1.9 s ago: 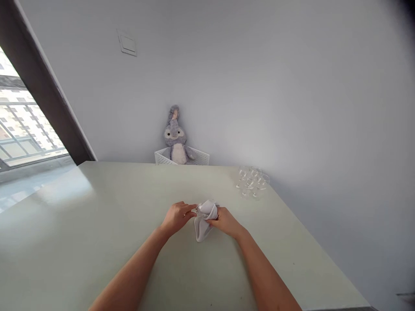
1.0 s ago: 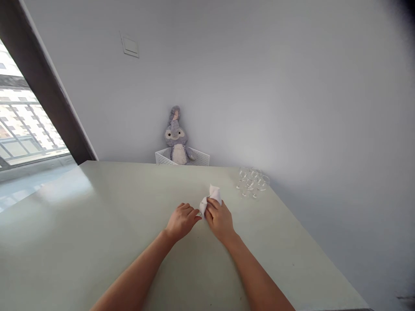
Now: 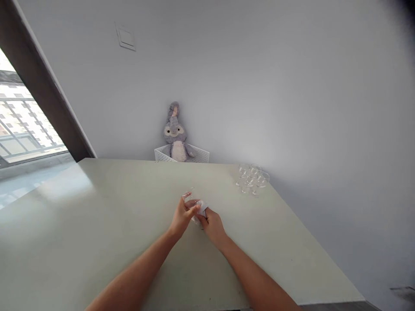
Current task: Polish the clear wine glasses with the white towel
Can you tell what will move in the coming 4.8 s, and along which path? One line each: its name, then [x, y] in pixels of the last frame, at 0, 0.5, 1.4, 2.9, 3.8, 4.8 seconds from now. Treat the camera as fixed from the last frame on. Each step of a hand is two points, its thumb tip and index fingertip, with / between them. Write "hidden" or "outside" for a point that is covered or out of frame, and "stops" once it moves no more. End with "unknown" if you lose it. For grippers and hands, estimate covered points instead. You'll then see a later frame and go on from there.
white towel: [200, 213] [201, 203] [199, 223] [200, 244] [197, 230] [221, 214]
clear wine glass: [193, 202] [179, 199] [190, 201] [261, 187] [258, 190] [258, 190]
left hand: [199, 204]/[192, 192] [184, 194]/[178, 192] [195, 204]/[185, 190] [206, 222]/[207, 210] [194, 201]/[193, 203] [188, 200]/[187, 195]
right hand: [199, 213]/[197, 211] [195, 221]/[193, 212] [200, 209]/[195, 213] [257, 197]/[257, 199] [202, 236]/[201, 231] [215, 224]/[217, 211]

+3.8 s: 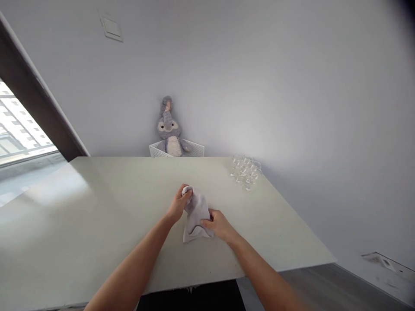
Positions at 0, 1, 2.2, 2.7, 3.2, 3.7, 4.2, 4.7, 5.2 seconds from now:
white towel: [196, 218] [218, 203] [88, 255] [201, 233] [204, 250] stops
clear wine glass: [250, 178] [250, 178] [250, 178] [250, 178] [252, 178] [209, 186] [186, 182] [148, 183] [129, 183]
clear wine glass: [239, 172] [239, 172] [239, 172] [239, 172] [239, 172] [242, 174] [222, 175] [169, 170] [135, 172]
left hand: [192, 191]/[191, 193] [186, 190]/[185, 186] unknown
right hand: [200, 221]/[199, 218] [212, 211]/[214, 199] [89, 293]/[76, 272] [209, 243]/[203, 244] [248, 184]/[251, 181] [233, 187]/[238, 178] [215, 182]/[218, 175] [169, 185]/[171, 175] [224, 176]/[230, 170]

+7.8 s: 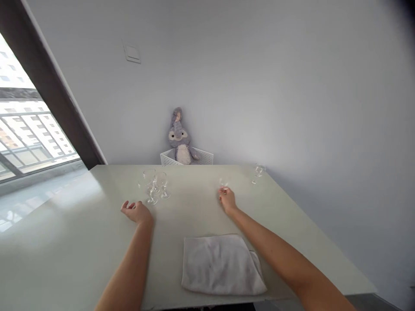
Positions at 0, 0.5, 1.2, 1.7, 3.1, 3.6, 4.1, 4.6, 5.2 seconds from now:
white towel: [220, 264] [220, 264] [220, 264] [220, 264] [206, 218] [257, 184] [258, 201] [208, 220] [189, 292]
clear wine glass: [224, 185] [162, 191] stops
clear wine glass: [258, 175] [258, 175] [258, 175] [241, 176] [149, 204] [149, 204] [149, 204] [149, 204] [153, 202]
left hand: [141, 202]/[129, 202] [141, 202]/[131, 202] [144, 201]/[134, 200] [145, 201]/[134, 199] [128, 205]/[115, 201] [127, 204]/[114, 200] [133, 215]/[125, 216] [139, 208]/[147, 206] [147, 204]/[152, 205]
right hand: [219, 191]/[220, 189] [162, 204]/[160, 200] unknown

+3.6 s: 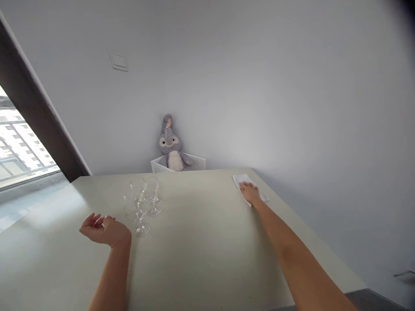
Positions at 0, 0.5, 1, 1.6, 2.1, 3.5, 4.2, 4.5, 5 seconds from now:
white towel: [248, 187] [250, 204] [201, 229] outside [221, 200] [197, 238] [202, 235] [196, 240] [201, 230]
clear wine glass: [137, 217] [137, 217] [137, 217] [140, 215] [184, 190] [192, 208] [193, 207] [193, 211] [198, 208]
left hand: [110, 219]/[95, 216] [117, 231]/[108, 233] [124, 223]/[134, 220] [133, 218]/[139, 218] [179, 191]/[179, 183] [194, 209]/[196, 201] [194, 213]/[196, 200] [191, 207]/[195, 203] [190, 208]/[191, 202]
right hand: [241, 187]/[239, 183] [245, 207]/[244, 200] [196, 238]/[192, 229] [172, 295]/[171, 298] [230, 183]/[225, 186] [196, 221]/[194, 219] [204, 209]/[197, 212] [197, 218]/[194, 221] [200, 214]/[201, 217]

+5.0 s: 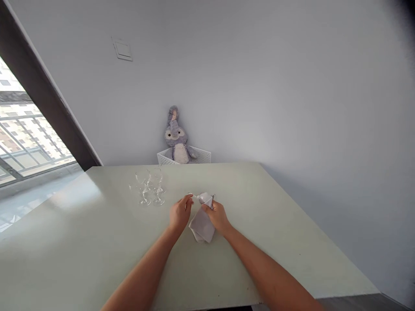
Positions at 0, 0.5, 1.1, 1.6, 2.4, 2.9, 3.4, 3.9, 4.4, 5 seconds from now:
white towel: [202, 221] [222, 216] [208, 201] [196, 215] [199, 221] [202, 221] [197, 239] [197, 245] stops
clear wine glass: [201, 200] [204, 196] [206, 203] [204, 193] [191, 197] [185, 194] [181, 190] [207, 195] [258, 173] [256, 173]
left hand: [192, 199]/[195, 194] [192, 202]/[193, 197] [200, 212]/[202, 212] [202, 211]/[203, 210] [194, 197]/[189, 192] [183, 192]/[189, 193] [180, 191]/[177, 184] [211, 217]/[201, 194] [211, 217]/[213, 208] [152, 198]/[151, 196]
right hand: [202, 206]/[203, 209] [216, 201]/[213, 201] [207, 201]/[206, 204] [211, 198]/[203, 199] [204, 208]/[202, 204] [203, 213]/[199, 214] [196, 224]/[204, 222] [210, 196]/[209, 195] [252, 181]/[251, 183] [232, 192]/[229, 191]

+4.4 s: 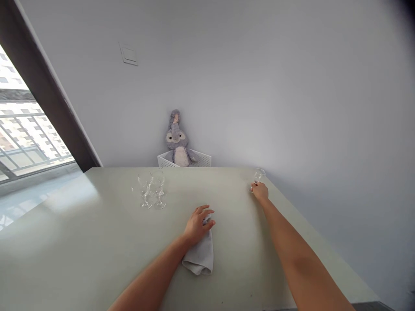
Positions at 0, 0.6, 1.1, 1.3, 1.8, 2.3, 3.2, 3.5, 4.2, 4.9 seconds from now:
white towel: [201, 253] [201, 253] [200, 248] [206, 236] [206, 226] [216, 233] [207, 224] [210, 225] [206, 228] [204, 226]
clear wine glass: [157, 195] [157, 195] [162, 192] [168, 192] [189, 201] [207, 210] [196, 203] [203, 207] [202, 209] [198, 211]
left hand: [212, 222]/[215, 213] [154, 201]/[152, 199] [150, 196]/[159, 192] [158, 195]/[166, 194] [182, 197]/[185, 197] [198, 204]/[203, 203] [198, 204]/[197, 199] [205, 210]/[205, 200] [205, 212]/[206, 201] [202, 208]/[206, 206]
right hand: [253, 185]/[251, 187] [233, 196]/[230, 196] [208, 210]/[207, 218] [215, 206]/[217, 208] [219, 204]/[222, 200] [214, 207]/[215, 208] [202, 226]/[198, 213] [210, 212]/[206, 213] [209, 217]/[204, 218] [203, 226]/[203, 222]

